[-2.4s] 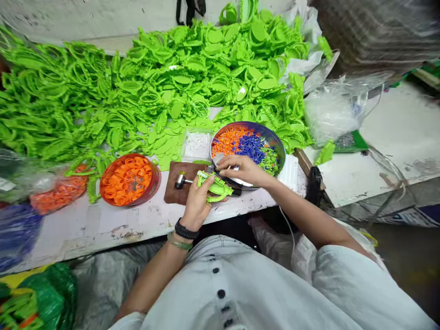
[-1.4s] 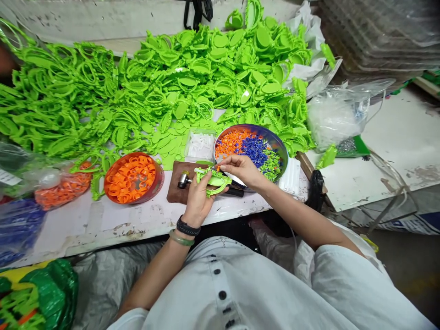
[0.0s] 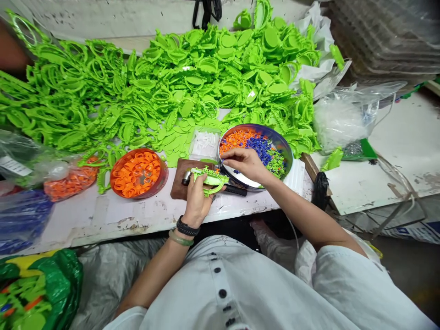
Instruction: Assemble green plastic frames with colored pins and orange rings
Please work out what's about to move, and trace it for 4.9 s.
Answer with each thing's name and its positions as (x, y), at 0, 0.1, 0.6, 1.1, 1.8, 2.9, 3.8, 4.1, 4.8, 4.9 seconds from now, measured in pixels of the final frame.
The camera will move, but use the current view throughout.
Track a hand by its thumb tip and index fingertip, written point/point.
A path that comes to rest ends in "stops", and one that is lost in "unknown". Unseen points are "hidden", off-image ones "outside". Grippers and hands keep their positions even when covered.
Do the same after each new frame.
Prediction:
green plastic frame: (210, 180) (211, 180) (210, 182) (202, 185) (160, 174) (167, 187) (165, 200) (179, 198) stops
green plastic cover shell: hidden hidden hidden hidden (177, 109) (169, 177) (163, 194) (179, 194) stops
small black-handled hammer: (213, 185) (213, 185) (213, 185) (213, 185) (213, 185) (213, 185) (207, 185) (209, 180) (213, 198) (218, 178)
left hand: (209, 173)/(205, 172) (208, 173)/(206, 171) (209, 177)/(204, 170) (210, 175)/(199, 173) (156, 166)/(157, 167) (143, 179)/(160, 167) (163, 194)/(162, 189) (177, 192)/(172, 188) stops
right hand: (223, 161)/(220, 159) (218, 168)/(216, 165) (216, 171)/(210, 171) (210, 172)/(207, 173) (186, 114)/(178, 107) (173, 185)/(165, 174) (197, 182)/(196, 177) (199, 180)/(200, 178) (214, 198)/(200, 185) (213, 190)/(201, 174)

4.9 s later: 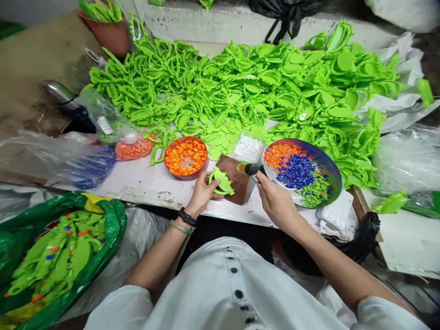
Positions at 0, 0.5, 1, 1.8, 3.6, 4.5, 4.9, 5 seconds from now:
green plastic frame: (221, 184) (171, 191) (178, 186) (205, 178) hidden hidden hidden hidden
green plastic cover shell: (222, 181) (171, 189) (177, 184) (206, 179) hidden hidden hidden hidden
small black-handled hammer: (263, 180) hidden hidden hidden (259, 189) stops
orange plastic ring: hidden hidden (183, 162) (205, 174) hidden hidden hidden hidden
green plastic frame: hidden hidden hidden hidden hidden (178, 135) (214, 157) (218, 158)
left hand: (223, 180)/(214, 176) (169, 188)/(165, 183) (173, 179)/(176, 180) (211, 177)/(212, 174) (102, 173)/(97, 169) (179, 129)/(174, 130) (213, 152)/(212, 148) (218, 154)/(218, 148)
right hand: (255, 190)/(247, 171) (190, 160)/(189, 162) (183, 160)/(179, 155) (209, 178)/(202, 165) (219, 192)/(211, 180) (217, 140)/(218, 141) (216, 164)/(223, 162) (220, 164)/(225, 162)

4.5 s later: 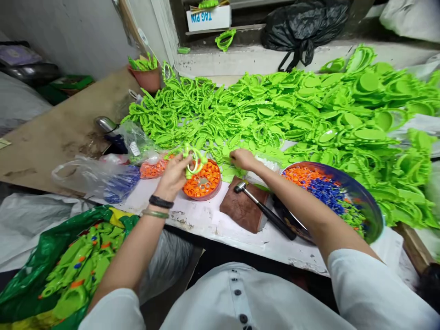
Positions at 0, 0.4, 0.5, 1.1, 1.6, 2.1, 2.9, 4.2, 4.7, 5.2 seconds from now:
green plastic frame: (195, 160) (227, 182) (231, 184) (237, 189) (238, 188) (239, 188) (232, 194) (232, 185) (228, 185) (232, 191)
flat green plastic plate: hidden (234, 177) (238, 179) (243, 185) (246, 185) (245, 186) (235, 194) (237, 186) (243, 182) (238, 189)
left hand: (196, 155)/(191, 155) (226, 177)/(225, 172) (231, 180)/(231, 174) (235, 187)/(233, 174) (236, 186)/(233, 171) (235, 190)/(232, 175) (231, 187)/(227, 174) (231, 190)/(228, 179) (226, 185)/(226, 177) (229, 190)/(226, 175)
right hand: (231, 162)/(232, 162) (229, 191)/(236, 187) (232, 191)/(238, 188) (239, 201)/(243, 194) (241, 198)/(245, 193) (239, 198)/(244, 195) (238, 191)/(235, 196) (235, 195)/(234, 200) (236, 192)/(239, 192) (232, 201)/(239, 197)

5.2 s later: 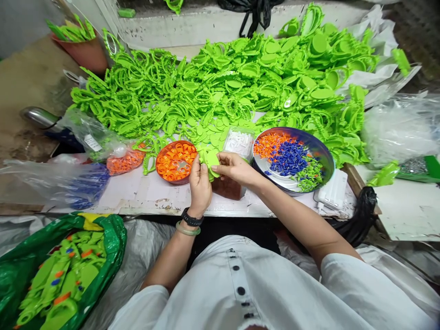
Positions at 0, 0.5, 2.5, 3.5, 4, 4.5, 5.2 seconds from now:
green plastic frame: (208, 164) (210, 167) (211, 163) (199, 167) (206, 156) (216, 163) (222, 166)
flat green plastic plate: (212, 159) (214, 163) (348, 145) hidden hidden hidden hidden
flat green plastic plate: hidden hidden hidden hidden (216, 142) (230, 157) (227, 159)
left hand: (204, 164)/(201, 151) (206, 166)/(201, 154) (208, 156)/(206, 160) (194, 166)/(189, 161) (207, 151)/(202, 149) (214, 160)/(213, 156) (219, 166)/(214, 154)
right hand: (208, 171)/(216, 168) (213, 170)/(218, 171) (345, 148)/(352, 144) (215, 139)/(214, 136) (215, 153)/(213, 135) (227, 165)/(231, 165) (223, 172)/(226, 170)

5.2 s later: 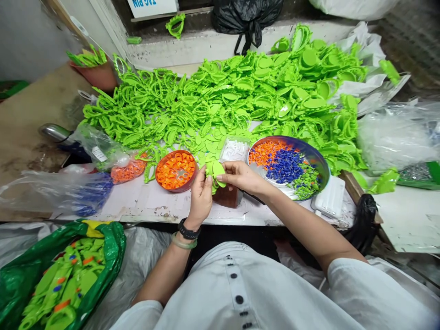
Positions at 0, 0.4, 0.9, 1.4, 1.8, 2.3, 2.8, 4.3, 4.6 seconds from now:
green plastic frame: (214, 176) (213, 175) (214, 174) (213, 173) (207, 167) (208, 175) (216, 179) (228, 188) (238, 190)
flat green plastic plate: (218, 170) (217, 170) (218, 170) (215, 170) (211, 165) (212, 171) (217, 178) hidden (238, 188)
left hand: (211, 176)/(208, 164) (210, 175)/(206, 164) (213, 176)/(208, 166) (211, 178)/(205, 167) (205, 173)/(198, 161) (207, 173)/(206, 163) (216, 177)/(215, 173) (225, 180)/(226, 169) (230, 181)/(234, 172)
right hand: (213, 182)/(218, 180) (213, 182)/(218, 180) (214, 182)/(219, 180) (209, 180)/(217, 179) (213, 173)/(218, 181) (211, 177)/(215, 168) (210, 185)/(218, 178) (222, 179)/(222, 180) (275, 166)/(267, 163)

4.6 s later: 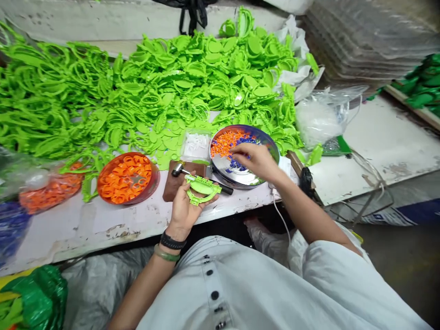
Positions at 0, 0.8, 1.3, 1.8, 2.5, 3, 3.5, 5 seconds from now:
green plastic frame: (203, 189) (219, 186) (214, 185) (207, 185) (205, 184) (208, 182) (205, 182) (204, 186)
flat green plastic plate: (203, 187) (219, 185) (217, 185) (209, 185) (206, 184) (210, 182) (208, 182) (205, 185)
left hand: (192, 181)/(196, 170) (212, 180)/(214, 174) (216, 174)/(211, 174) (206, 173)/(202, 177) (204, 173)/(200, 175) (211, 173)/(202, 171) (209, 174)/(199, 174) (211, 177)/(195, 174)
right hand: (234, 157)/(227, 156) (217, 170)/(218, 171) (213, 174)/(212, 176) (244, 163)/(241, 166) (230, 161)/(227, 161) (214, 167)/(213, 166) (228, 161)/(227, 163) (213, 170)/(214, 172)

